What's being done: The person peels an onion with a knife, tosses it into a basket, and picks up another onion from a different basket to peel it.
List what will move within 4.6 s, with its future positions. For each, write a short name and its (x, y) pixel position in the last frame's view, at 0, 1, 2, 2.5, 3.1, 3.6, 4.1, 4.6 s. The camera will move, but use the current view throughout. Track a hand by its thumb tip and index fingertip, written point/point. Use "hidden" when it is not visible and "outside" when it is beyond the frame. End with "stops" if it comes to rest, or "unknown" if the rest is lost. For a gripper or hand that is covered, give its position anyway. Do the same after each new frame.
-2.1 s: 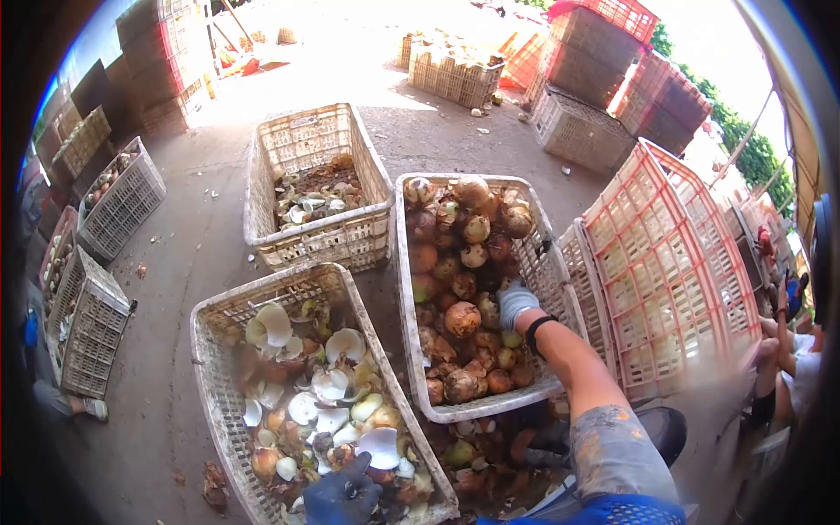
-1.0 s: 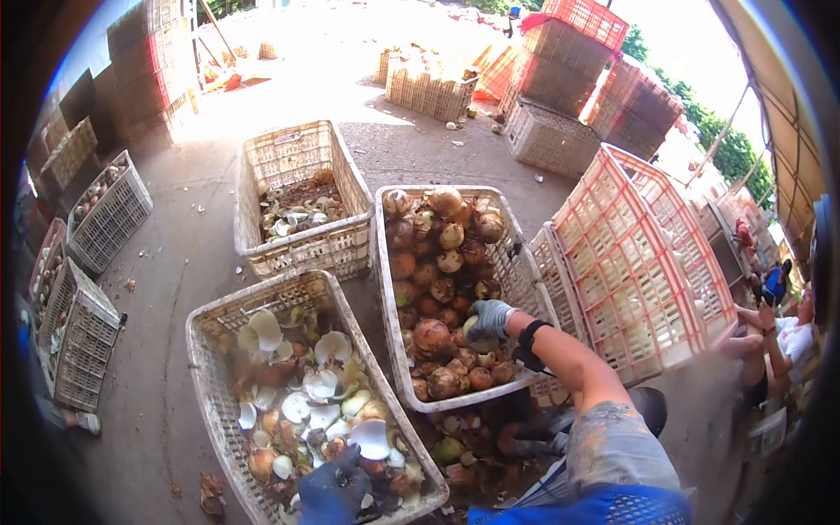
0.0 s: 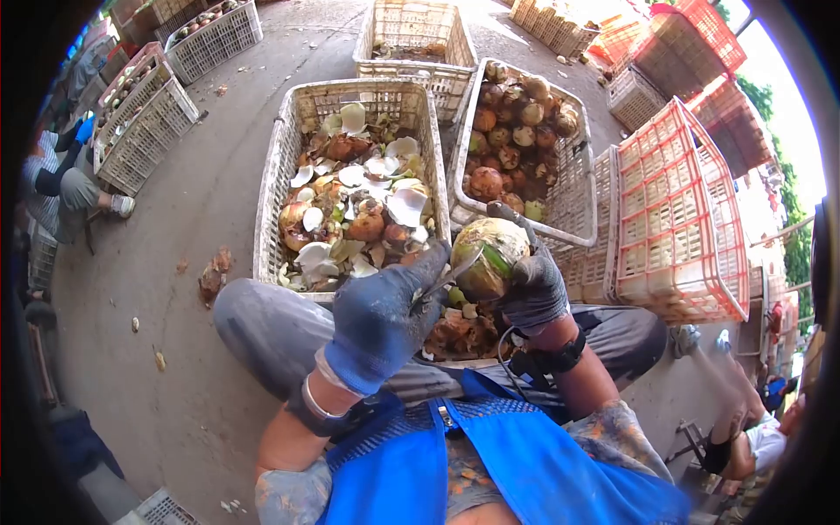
curved peeling knife: (446, 276) (430, 281) (308, 191) (439, 261) (460, 302) (434, 302) (433, 306) (409, 271)
greenish onion: (490, 259) (465, 277) (479, 298) (489, 250) (494, 274) (471, 287) (466, 292) (454, 320)
left hand: (439, 290)/(443, 246) (416, 271)/(431, 231) (354, 221)/(343, 209) (447, 281)/(449, 238) (433, 305)/(447, 266) (429, 292)/(441, 248) (421, 287)/(438, 247) (409, 272)/(411, 232)
right hand: (504, 261)/(487, 215) (493, 267)/(460, 236) (506, 298)/(463, 247) (536, 269)/(495, 206) (508, 274)/(487, 232) (476, 286)/(460, 244) (480, 290)/(461, 254) (465, 336)/(436, 269)

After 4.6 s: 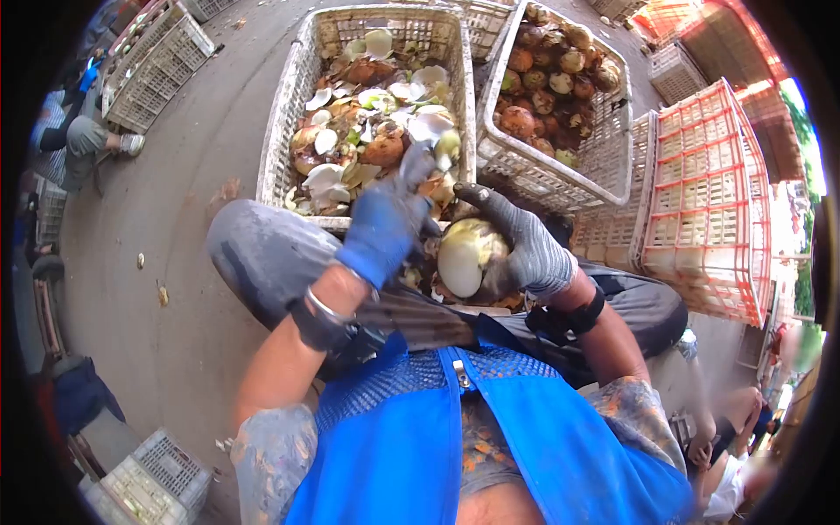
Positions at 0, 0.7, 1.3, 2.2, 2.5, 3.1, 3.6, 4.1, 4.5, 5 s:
curved peeling knife: (427, 197) (458, 216) (479, 200) (393, 172) (428, 178) (458, 209) (372, 138) (352, 155) (295, 170) (433, 196)
greenish onion: (472, 257) (510, 205) (532, 184) (494, 189) (490, 198) (464, 168) (434, 177) (407, 189) (368, 199) (497, 188)
left hand: (426, 198)/(433, 153) (441, 235)/(456, 200) (460, 198)/(473, 158) (419, 194)/(417, 158) (458, 215)/(457, 178) (474, 253)/(482, 233) (421, 168)/(418, 141) (393, 183)/(393, 161) (329, 201)/(364, 171) (428, 209)/(431, 145)
right hand: (483, 277)/(457, 196) (541, 189)/(496, 168) (578, 174)/(530, 152) (530, 168)/(482, 152) (515, 175)/(489, 155) (489, 145)/(469, 141) (441, 171)/(457, 108) (445, 208)/(438, 158) (459, 94)/(486, 31) (480, 236)/(520, 125)

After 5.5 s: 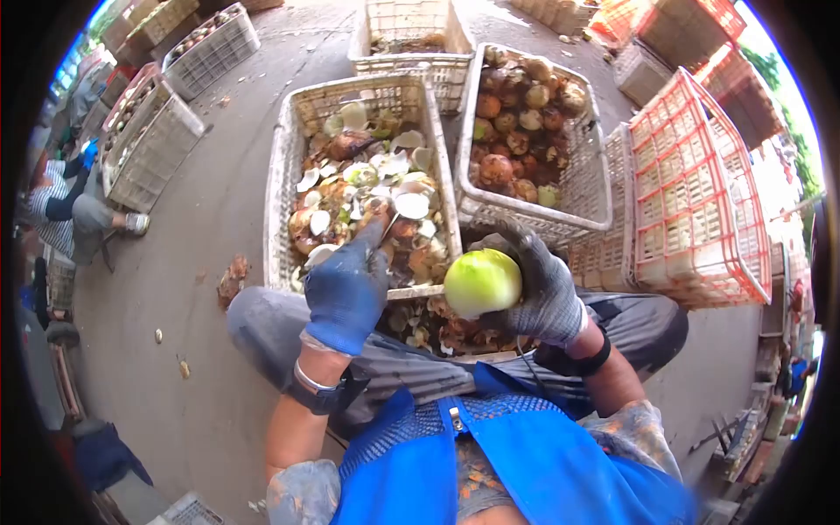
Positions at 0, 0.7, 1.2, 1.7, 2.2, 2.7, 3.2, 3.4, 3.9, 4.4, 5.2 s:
curved peeling knife: (383, 236) (393, 191) (390, 184) (410, 167) (398, 214) (442, 280) (431, 284) (434, 273) (370, 245) (352, 239) (432, 300)
large brown onion: (495, 171) (495, 171) (494, 161) (501, 154) (474, 252) (497, 253) (481, 291) (480, 276) (476, 280) (447, 247) (474, 288)
left hand: (376, 256)/(378, 226) (398, 224)/(400, 200) (397, 201)/(394, 184) (430, 201)/(410, 152) (427, 255)/(427, 230) (418, 292)/(427, 250) (417, 265)/(442, 229) (432, 264)/(443, 225) (397, 273)/(394, 250) (417, 290)/(406, 232) (405, 288)/(427, 245)
right hand: (482, 320)/(496, 218) (546, 136)/(547, 128) (485, 177)/(496, 164) (524, 121)/(489, 144) (511, 251)/(460, 213) (524, 248)/(487, 224) (516, 259)/(458, 254) (515, 259)/(458, 241) (501, 272)/(466, 237) (505, 314)/(486, 193) (484, 296)/(461, 253)

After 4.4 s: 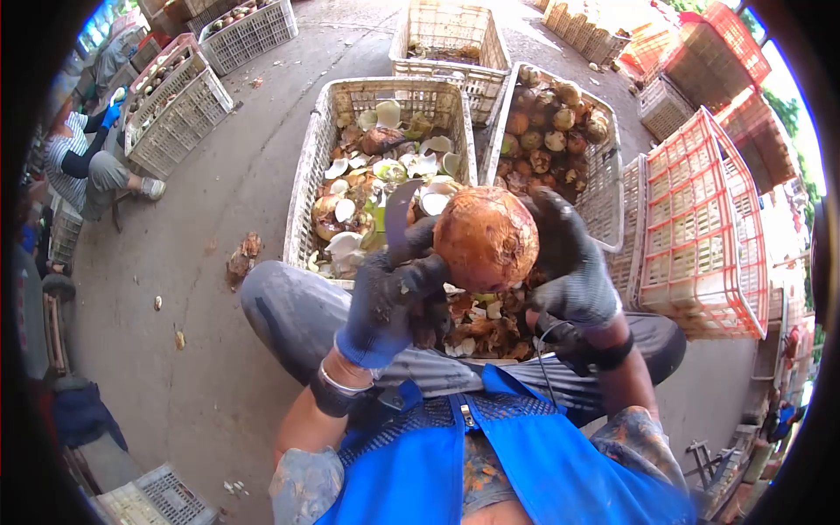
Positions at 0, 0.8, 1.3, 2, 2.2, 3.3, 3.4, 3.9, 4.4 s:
curved peeling knife: (396, 220) (458, 291) (451, 295) (460, 293) (463, 302) (432, 277) (410, 249) (429, 224) (333, 197)
large brown onion: (486, 239) (499, 283) (488, 299) (488, 304) (484, 298) (474, 280) (488, 278) (480, 286) (501, 259)
left hand: (455, 274)/(445, 223) (433, 277)/(461, 238) (437, 274)/(470, 238) (447, 313)/(464, 273) (434, 311)/(462, 266) (407, 263)/(421, 219) (398, 265)/(404, 220) (454, 253)/(459, 239) (391, 221)/(404, 217)
right hand: (531, 305)/(520, 198) (510, 290)/(488, 252) (518, 268)/(470, 277) (495, 319)/(480, 274) (507, 295)/(471, 264) (498, 275)/(475, 236) (513, 272)/(483, 237) (506, 278)/(470, 240) (530, 250)/(496, 233)

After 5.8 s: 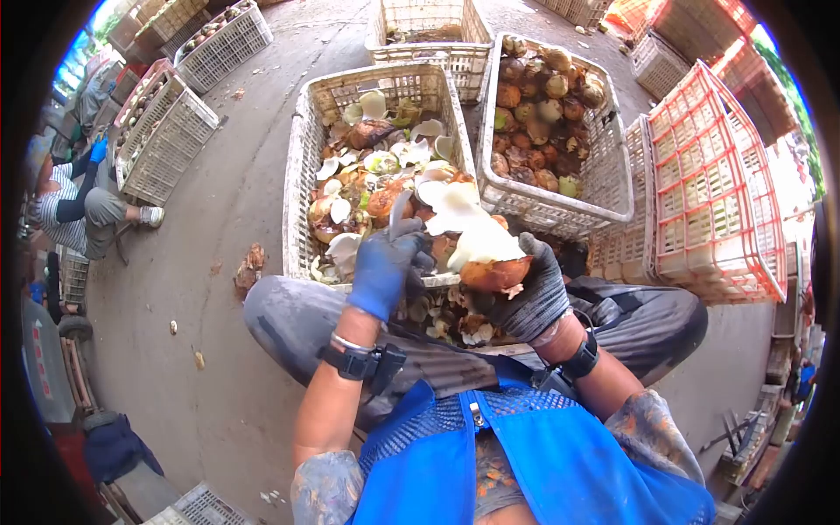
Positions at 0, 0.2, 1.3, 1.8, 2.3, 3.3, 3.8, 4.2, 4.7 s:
curved peeling knife: (396, 218) (397, 207) (467, 232) (407, 239) (458, 260) (470, 252) (425, 191) (347, 162) (415, 215)
large brown onion: (493, 257) (484, 267) (488, 262) (508, 258) (492, 282) (509, 270) (507, 272) (512, 258) (501, 274)
left hand: (422, 237)/(424, 227) (428, 230)/(439, 223) (453, 245)/(454, 203) (416, 237)/(420, 210) (434, 268)/(444, 245) (485, 280)/(473, 271) (422, 201)/(414, 197) (362, 183)/(346, 148) (416, 235)/(410, 201)
right hand: (525, 240)/(480, 234) (524, 238)/(473, 235) (515, 251)/(484, 228) (538, 240)/(502, 234) (508, 273)/(485, 241) (544, 244)/(506, 235) (536, 249)/(489, 233) (541, 237)/(505, 226) (530, 253)/(480, 232)

